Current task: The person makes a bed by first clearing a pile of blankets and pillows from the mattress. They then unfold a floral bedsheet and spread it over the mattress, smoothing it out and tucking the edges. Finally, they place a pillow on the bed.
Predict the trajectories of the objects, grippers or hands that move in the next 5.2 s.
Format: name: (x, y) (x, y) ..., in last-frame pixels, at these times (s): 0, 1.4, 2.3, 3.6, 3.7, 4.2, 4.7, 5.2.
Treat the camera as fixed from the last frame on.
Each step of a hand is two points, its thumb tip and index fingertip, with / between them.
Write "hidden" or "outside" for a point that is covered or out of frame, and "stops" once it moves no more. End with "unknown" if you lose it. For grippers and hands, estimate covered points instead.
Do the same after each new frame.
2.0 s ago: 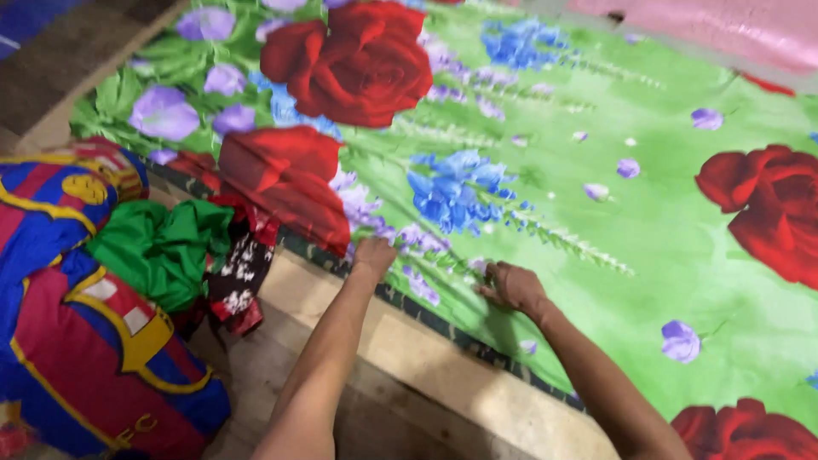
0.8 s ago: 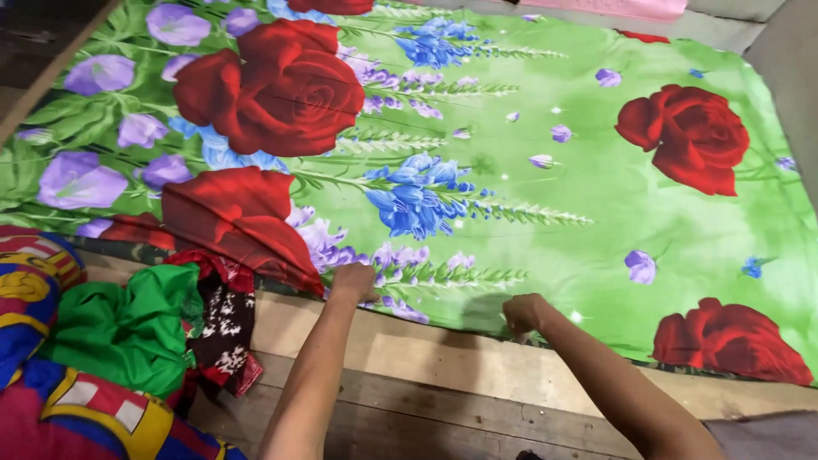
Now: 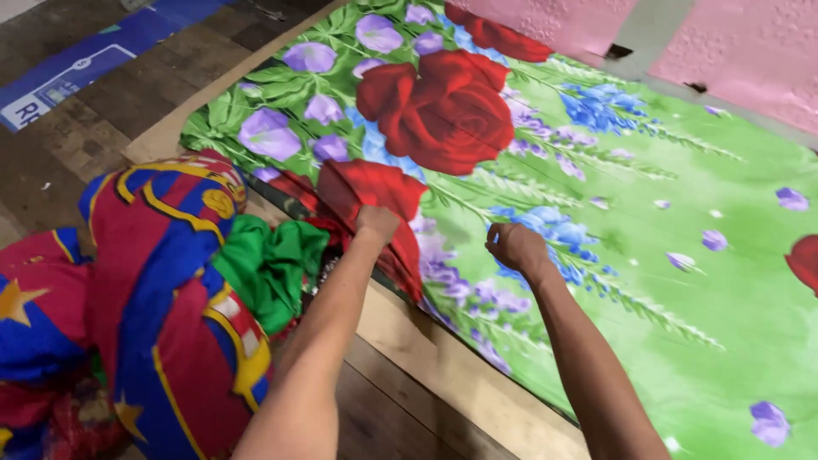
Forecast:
green floral bedsheet: (562, 179) (538, 181) (500, 162) (552, 182) stops
left hand: (388, 231)/(388, 226) (310, 222)/(314, 212) (241, 160)/(249, 165) (331, 193)/(338, 187) (362, 214)/(366, 202) (480, 251)/(478, 239) (542, 288)/(544, 273) (623, 379)/(633, 373)
right hand: (489, 243)/(492, 242) (347, 255)/(352, 254) (270, 204)/(279, 194) (414, 246)/(416, 232) (442, 262)/(447, 249) (654, 338)/(659, 330) (654, 394)/(683, 381) outside

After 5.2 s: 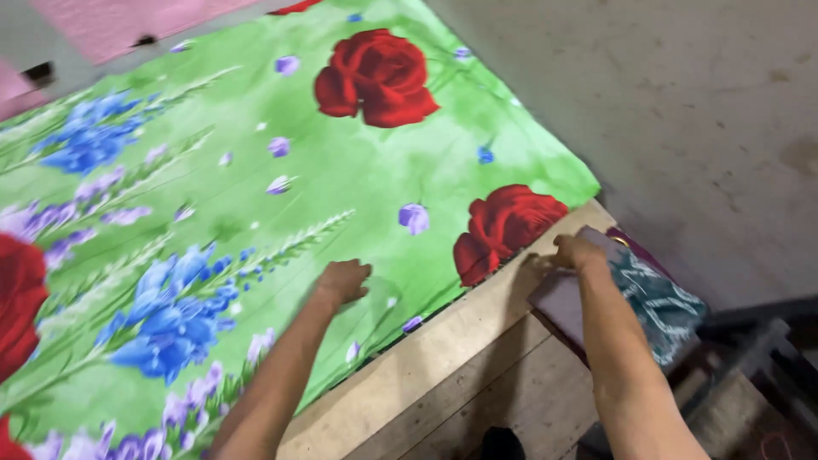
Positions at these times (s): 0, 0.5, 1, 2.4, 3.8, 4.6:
green floral bedsheet: (160, 224) (197, 195) (184, 203) (211, 197) stops
left hand: (364, 291)/(366, 276) (473, 280)/(466, 257) (483, 268)/(480, 264) (359, 250)/(348, 224) outside outside
right hand: (549, 258)/(556, 244) (548, 230)/(554, 213) (563, 213)/(574, 205) (415, 197)/(417, 170) outside outside

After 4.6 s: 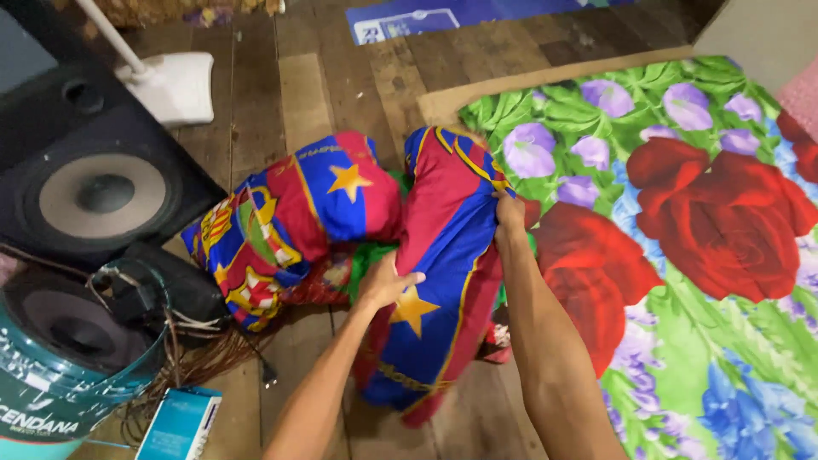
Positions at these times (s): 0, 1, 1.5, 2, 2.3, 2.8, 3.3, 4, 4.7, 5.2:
red and blue Barcelona bolster pillow: (441, 262) outside outside outside outside outside outside outside outside outside
left hand: (423, 277)/(412, 258) outside (739, 247)/(724, 231) (717, 213)/(692, 184) (720, 207)/(719, 166) (715, 205)/(703, 178) (755, 261)/(731, 226) outside outside (765, 275)/(777, 235)
right hand: (484, 190)/(494, 195) outside outside outside outside outside outside outside outside outside

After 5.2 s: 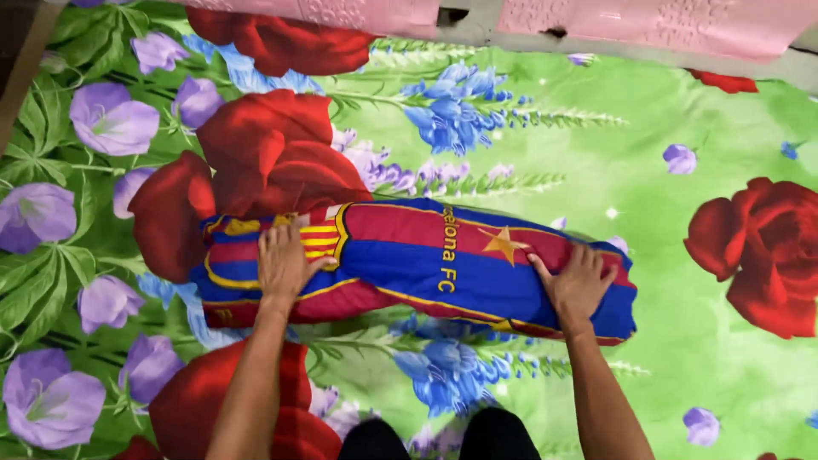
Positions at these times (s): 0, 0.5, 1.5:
red and blue Barcelona bolster pillow: (419, 262) (423, 233) (421, 275)
left hand: (332, 263)/(297, 220) (265, 262)/(275, 228) (304, 263)/(282, 222)
right hand: (530, 258)/(566, 245) (606, 248)/(623, 224) (531, 264)/(549, 235)

